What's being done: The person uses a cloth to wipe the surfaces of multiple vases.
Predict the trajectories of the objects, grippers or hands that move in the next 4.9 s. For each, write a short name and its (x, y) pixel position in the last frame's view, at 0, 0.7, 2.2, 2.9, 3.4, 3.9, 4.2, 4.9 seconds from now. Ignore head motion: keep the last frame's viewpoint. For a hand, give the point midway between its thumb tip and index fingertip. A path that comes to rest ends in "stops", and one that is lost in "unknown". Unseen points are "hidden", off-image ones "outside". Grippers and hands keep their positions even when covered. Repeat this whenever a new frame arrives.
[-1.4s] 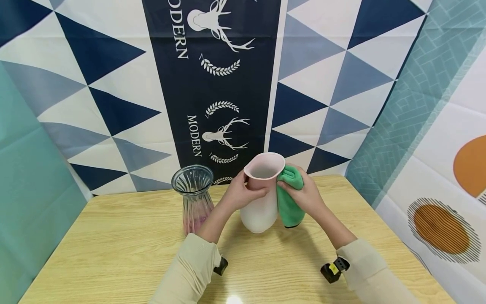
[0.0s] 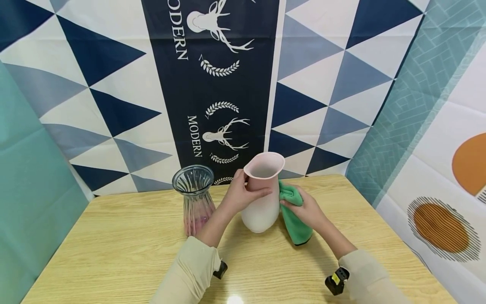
green cleaning cloth: (294, 214) (298, 225) (294, 198) (295, 208) (297, 215) (299, 223) (301, 227) (299, 203)
right hand: (290, 193) (290, 202) (290, 176) (290, 186) (291, 195) (291, 202) (290, 206) (298, 182)

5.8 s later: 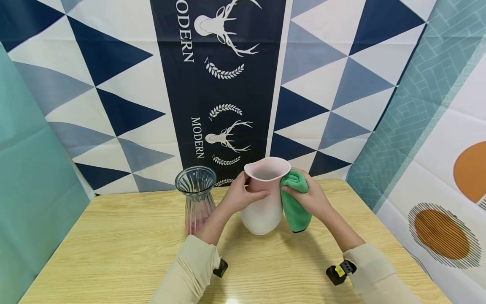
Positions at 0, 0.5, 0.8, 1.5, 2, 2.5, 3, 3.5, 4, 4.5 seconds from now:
green cleaning cloth: (295, 201) (295, 203) (296, 208) (297, 217) (301, 227) (303, 229) (297, 207) (295, 201) (295, 205) (296, 208)
right hand: (294, 178) (293, 181) (293, 185) (293, 196) (292, 206) (294, 208) (296, 184) (293, 180) (292, 183) (292, 187)

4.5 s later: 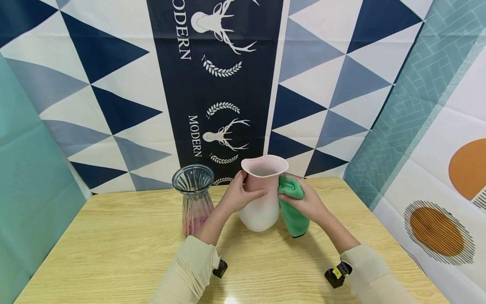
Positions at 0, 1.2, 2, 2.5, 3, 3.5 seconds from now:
green cleaning cloth: (293, 206) (294, 220) (301, 226) (312, 211) stops
right hand: (290, 185) (290, 200) (294, 209) (300, 211) (301, 214) (300, 220)

